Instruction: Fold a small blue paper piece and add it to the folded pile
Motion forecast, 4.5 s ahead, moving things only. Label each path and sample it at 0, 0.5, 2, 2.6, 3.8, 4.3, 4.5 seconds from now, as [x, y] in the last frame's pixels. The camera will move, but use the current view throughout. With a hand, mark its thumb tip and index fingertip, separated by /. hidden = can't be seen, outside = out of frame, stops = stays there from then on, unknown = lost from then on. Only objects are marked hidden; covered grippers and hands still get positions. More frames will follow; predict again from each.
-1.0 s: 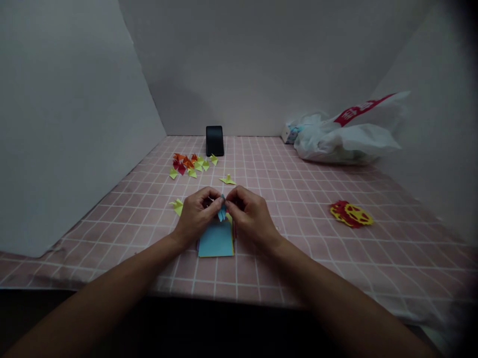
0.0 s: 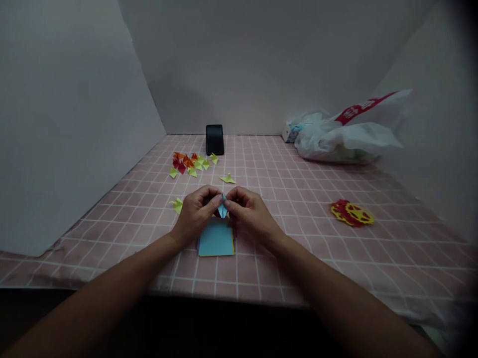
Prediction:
small folded blue paper: [223, 208] [221, 210] [224, 203] [224, 199] [221, 195] stops

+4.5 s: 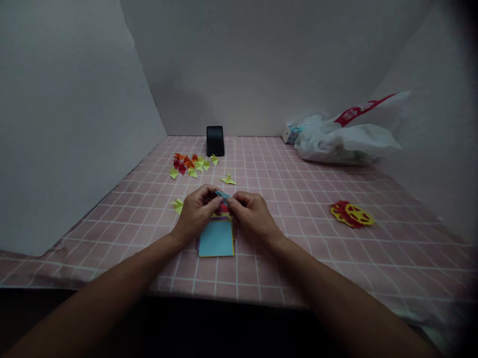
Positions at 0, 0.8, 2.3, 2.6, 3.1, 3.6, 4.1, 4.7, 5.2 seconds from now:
right hand: [226, 199]/[234, 214] [226, 199]/[228, 206] [221, 204]/[222, 208] [221, 206]/[224, 210] [220, 205]/[227, 207] [222, 202]/[226, 207] [226, 198]/[231, 204] stops

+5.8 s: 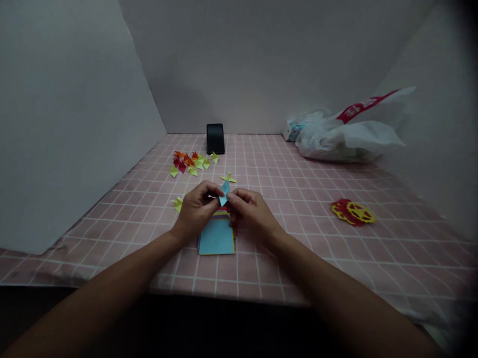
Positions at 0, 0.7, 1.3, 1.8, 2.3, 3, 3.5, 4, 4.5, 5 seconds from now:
left hand: [224, 199]/[221, 196] [227, 198]/[225, 194] [226, 199]/[223, 197] [224, 196]/[224, 195] [227, 199]/[218, 191] [231, 202]/[226, 207] [227, 195]/[227, 194] [224, 192]/[227, 196] [221, 192]/[219, 203] [226, 195]/[221, 205]
right hand: [225, 194]/[229, 206] [227, 197]/[232, 189] [228, 201]/[233, 198] [229, 202]/[231, 200] [224, 196]/[229, 199] [226, 192]/[231, 198] [235, 186]/[239, 194] [236, 185]/[240, 194] [235, 186]/[240, 197] [230, 192]/[235, 201]

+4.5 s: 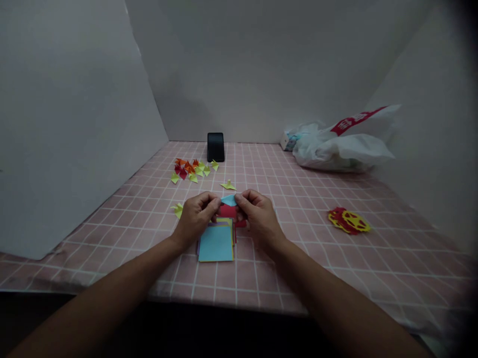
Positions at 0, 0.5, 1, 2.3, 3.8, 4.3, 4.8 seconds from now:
left hand: [221, 200]/[219, 210] [226, 203]/[220, 213] [228, 206]/[221, 214] [229, 205]/[222, 214] [215, 191]/[213, 201] [221, 197]/[218, 210] [226, 201]/[220, 211]
right hand: [235, 194]/[240, 204] [230, 199]/[234, 209] [229, 198]/[234, 209] [229, 198]/[233, 206] [235, 193]/[238, 202] [223, 203]/[229, 209] [224, 201]/[229, 210]

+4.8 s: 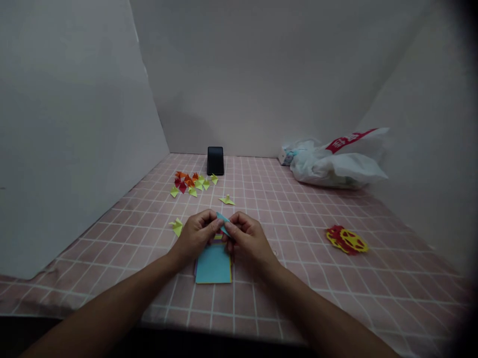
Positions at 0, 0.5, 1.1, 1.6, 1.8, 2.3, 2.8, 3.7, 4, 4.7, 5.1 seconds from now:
small folded blue paper: [223, 224] [227, 219] [227, 218] [226, 220] [227, 220] [224, 223] [221, 226] [227, 223] [227, 225] [233, 216] [246, 211]
left hand: [224, 220]/[218, 229] [225, 222]/[220, 218] [223, 224]/[220, 221] [223, 223]/[220, 222] [224, 224]/[221, 224] [225, 224]/[215, 222] [223, 221]/[217, 227] [224, 222]/[218, 233] [227, 224]/[222, 234] [230, 222]/[225, 234] [243, 217]/[232, 228]
right hand: [223, 221]/[228, 229] [229, 216]/[230, 224] [224, 222]/[224, 223] [224, 222]/[226, 225] [224, 223]/[226, 226] [222, 224]/[226, 229] [217, 227]/[220, 232] [235, 209]/[235, 223] [228, 217]/[233, 227] [234, 214]/[234, 213] [242, 206]/[246, 217]

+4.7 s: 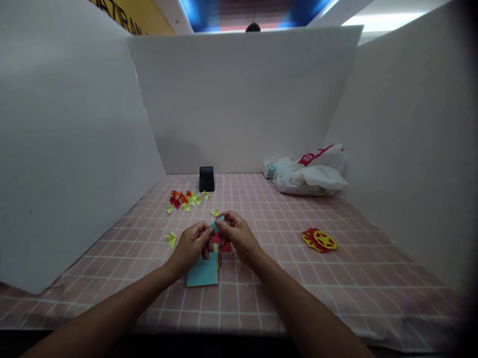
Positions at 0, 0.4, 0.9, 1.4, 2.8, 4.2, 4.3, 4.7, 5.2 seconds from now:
small folded blue paper: [217, 224] [228, 219] [225, 220] [211, 210] [219, 234] [219, 220] [222, 218] stops
left hand: [215, 229]/[211, 240] [225, 224]/[218, 235] [222, 224]/[217, 230] [211, 215]/[207, 221] [223, 231]/[218, 235] [210, 212]/[209, 218] [208, 215]/[206, 222] unknown
right hand: [215, 221]/[218, 222] [224, 215]/[229, 225] [217, 219]/[223, 227] [217, 227]/[220, 233] [215, 224]/[222, 230] [221, 218]/[226, 225] [222, 216]/[227, 223] stops

